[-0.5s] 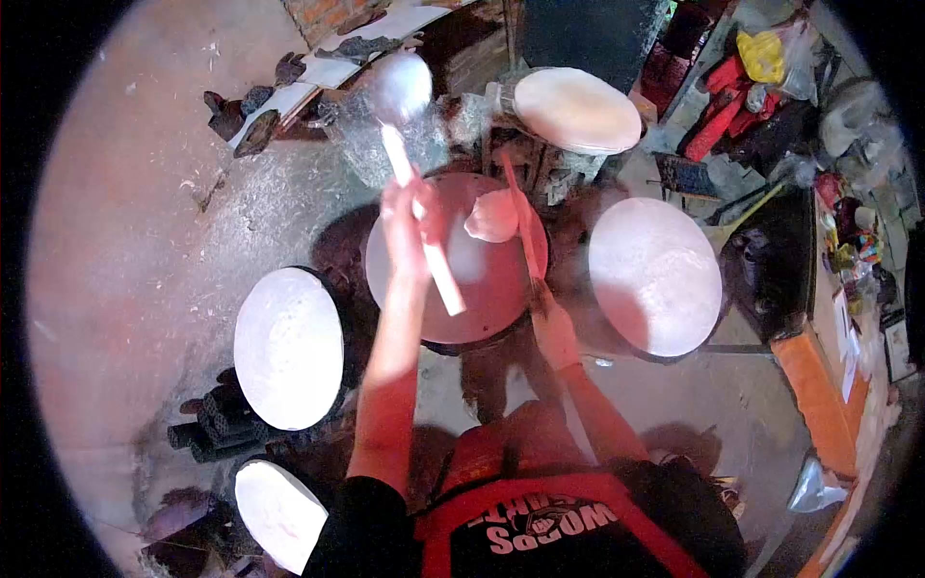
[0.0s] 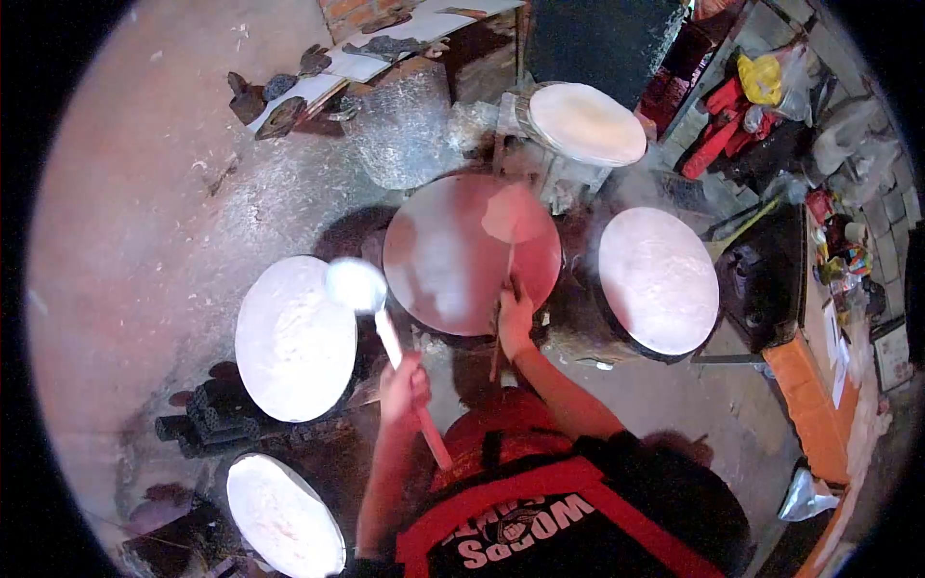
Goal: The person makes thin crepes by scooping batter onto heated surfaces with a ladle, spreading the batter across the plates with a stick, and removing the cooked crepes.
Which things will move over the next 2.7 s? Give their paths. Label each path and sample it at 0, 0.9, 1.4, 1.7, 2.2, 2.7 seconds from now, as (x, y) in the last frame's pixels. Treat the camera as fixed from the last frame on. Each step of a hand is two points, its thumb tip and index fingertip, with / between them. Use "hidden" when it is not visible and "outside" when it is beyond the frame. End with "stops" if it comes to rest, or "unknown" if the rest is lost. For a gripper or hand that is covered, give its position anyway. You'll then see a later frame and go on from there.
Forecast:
ladle with wooden handle: (393, 354) (394, 430) (448, 444) (462, 451) (513, 481) (482, 456)
wooden spreading stick: (506, 293) (460, 241) (477, 241) (520, 203) (467, 230) (530, 282)
left hand: (416, 354)/(414, 365) (410, 422)/(414, 427) (465, 436)/(468, 432) (480, 440)/(479, 433) (529, 471)/(527, 463) (501, 453)/(502, 446)
right hand: (503, 286)/(504, 279) (513, 284)/(508, 283) (543, 268)/(528, 261) (549, 226)/(538, 219) (531, 240)/(516, 237) (607, 298)/(592, 292)

